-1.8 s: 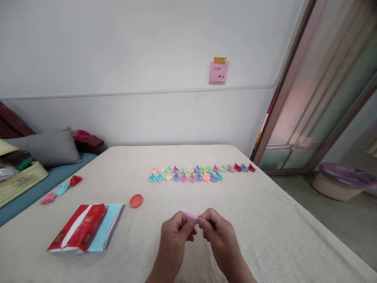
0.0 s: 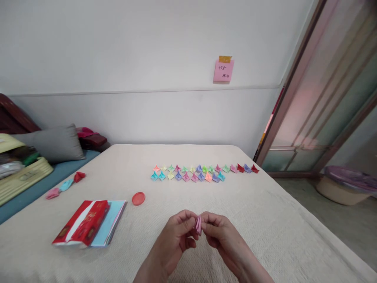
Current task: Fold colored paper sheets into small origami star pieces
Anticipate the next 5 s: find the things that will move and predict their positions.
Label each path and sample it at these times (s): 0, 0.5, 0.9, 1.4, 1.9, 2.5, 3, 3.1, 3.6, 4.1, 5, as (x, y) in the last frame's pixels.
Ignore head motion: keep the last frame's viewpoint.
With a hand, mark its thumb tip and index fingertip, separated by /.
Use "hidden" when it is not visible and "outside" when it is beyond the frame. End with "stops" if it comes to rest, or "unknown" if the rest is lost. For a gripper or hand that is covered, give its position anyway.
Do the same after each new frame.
pink origami piece: (199, 225) (195, 219) (195, 218) (195, 219) (196, 224) (199, 225) (196, 222) (197, 220) (198, 220) (192, 216) (188, 215)
left hand: (197, 220)/(198, 222) (195, 219)/(194, 218) (192, 217)/(191, 215) (189, 216)/(189, 212) (193, 215)/(197, 217) (195, 220)/(200, 227) (191, 217)/(195, 221) (190, 217)/(194, 221) (189, 217)/(195, 221) (179, 209)/(179, 211) (184, 213)/(182, 203)
right hand: (200, 225)/(201, 231) (201, 226)/(200, 221) (202, 222)/(205, 222) (203, 220)/(201, 214) (204, 220)/(199, 225) (205, 220)/(200, 228) (205, 217)/(202, 223) (205, 216)/(203, 221) (206, 216)/(205, 221) (207, 215)/(205, 221) (203, 224)/(197, 222)

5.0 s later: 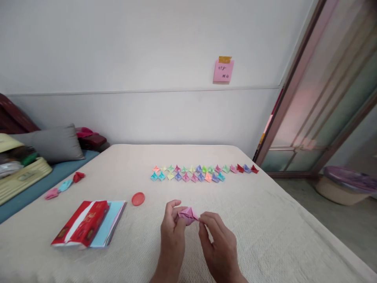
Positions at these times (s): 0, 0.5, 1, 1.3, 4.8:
pink origami piece: (188, 215) (191, 216) (191, 218) (192, 219) (227, 177)
left hand: (184, 214)/(182, 203) (187, 214)/(186, 203) (184, 209)/(184, 203) (187, 211)/(185, 204) (90, 230)/(85, 207)
right hand: (203, 224)/(197, 223) (200, 218)/(199, 220) (205, 220)/(199, 219) (202, 223)/(193, 220) (120, 229)/(122, 228)

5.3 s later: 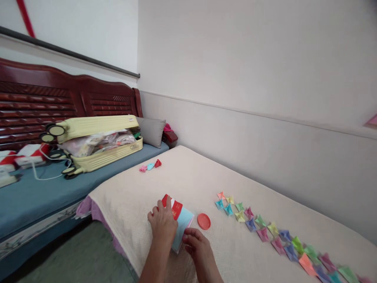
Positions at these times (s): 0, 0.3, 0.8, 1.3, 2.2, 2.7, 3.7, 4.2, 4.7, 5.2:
light blue paper sheet: (184, 225) (184, 222) (223, 243) (288, 278) outside outside outside outside outside outside
left hand: (168, 218)/(168, 197) (170, 208)/(166, 191) (214, 221)/(204, 207) (287, 277)/(284, 275) outside outside outside outside outside outside

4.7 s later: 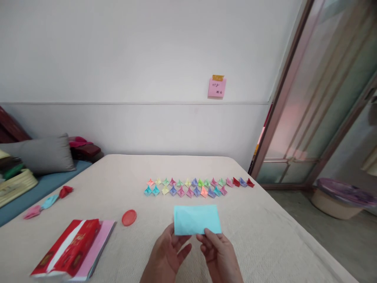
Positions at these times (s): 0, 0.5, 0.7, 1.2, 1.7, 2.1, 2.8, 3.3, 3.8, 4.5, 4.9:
light blue paper sheet: (197, 220) (176, 227) (175, 232) (181, 237) (178, 233) (179, 228) (188, 231) (187, 233) (191, 241) (194, 233) (190, 232)
left hand: (169, 230)/(181, 221) (174, 233)/(173, 233) (173, 231)/(173, 232) (181, 234)/(181, 238) (178, 232)/(176, 241) (182, 235)/(185, 241) (187, 237)/(191, 244) (184, 245)/(187, 240) (185, 241)/(187, 236) (183, 230)/(188, 241) (184, 239)/(183, 230)
right hand: (203, 228)/(207, 232) (198, 244)/(198, 215) (199, 255)/(192, 231) (196, 249)/(196, 248) (197, 247)/(195, 243) (196, 239)/(195, 242) (200, 232)/(209, 244) (197, 245)/(198, 231) (193, 252)/(188, 244) (196, 237)/(193, 239) (196, 239)/(200, 251)

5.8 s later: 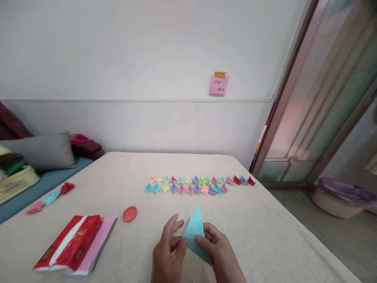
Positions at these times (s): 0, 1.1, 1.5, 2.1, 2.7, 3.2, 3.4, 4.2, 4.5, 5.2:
light blue paper sheet: (196, 235) (193, 232) (190, 231) (184, 232) (188, 251) (191, 254) (188, 253) (189, 252) (186, 249) (190, 250)
left hand: (185, 235)/(176, 217) (187, 238)/(188, 245) (186, 235)/(190, 238) (172, 232)/(170, 211) (178, 245)/(184, 229) (181, 249)/(186, 226) (177, 258)/(187, 235) (187, 250)/(185, 231) (184, 241)/(179, 235) (185, 245)/(184, 241)
right hand: (196, 235)/(196, 232) (200, 241)/(198, 236) (202, 238)/(195, 238) (199, 246)/(193, 250) (201, 243)/(196, 238) (199, 244)/(192, 233) (200, 243)/(193, 234) (199, 246)/(191, 239) (193, 250)/(183, 246) (199, 251)/(189, 245)

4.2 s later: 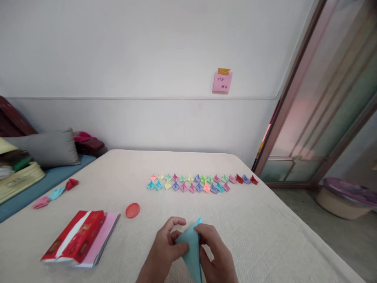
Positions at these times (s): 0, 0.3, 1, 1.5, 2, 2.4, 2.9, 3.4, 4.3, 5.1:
light blue paper sheet: (192, 248) (189, 245) (193, 246) (195, 248) (194, 246) (194, 250) (188, 246) (190, 243) (194, 240) (194, 237)
left hand: (190, 246)/(187, 227) (187, 237)/(181, 231) (188, 241)/(187, 237) (189, 249)/(193, 225) (182, 260)/(196, 241) (181, 257)/(195, 249) (171, 253)/(180, 253) (182, 243)/(174, 243) (189, 242)/(183, 219) (188, 241)/(183, 223)
right hand: (202, 242)/(194, 235) (196, 246)/(186, 242) (202, 247)/(192, 241) (200, 248)/(194, 249) (199, 253)/(193, 247) (200, 253)/(194, 244) (202, 254)/(189, 258) (197, 242)/(206, 249) (197, 236)/(199, 242) (199, 238)/(200, 237)

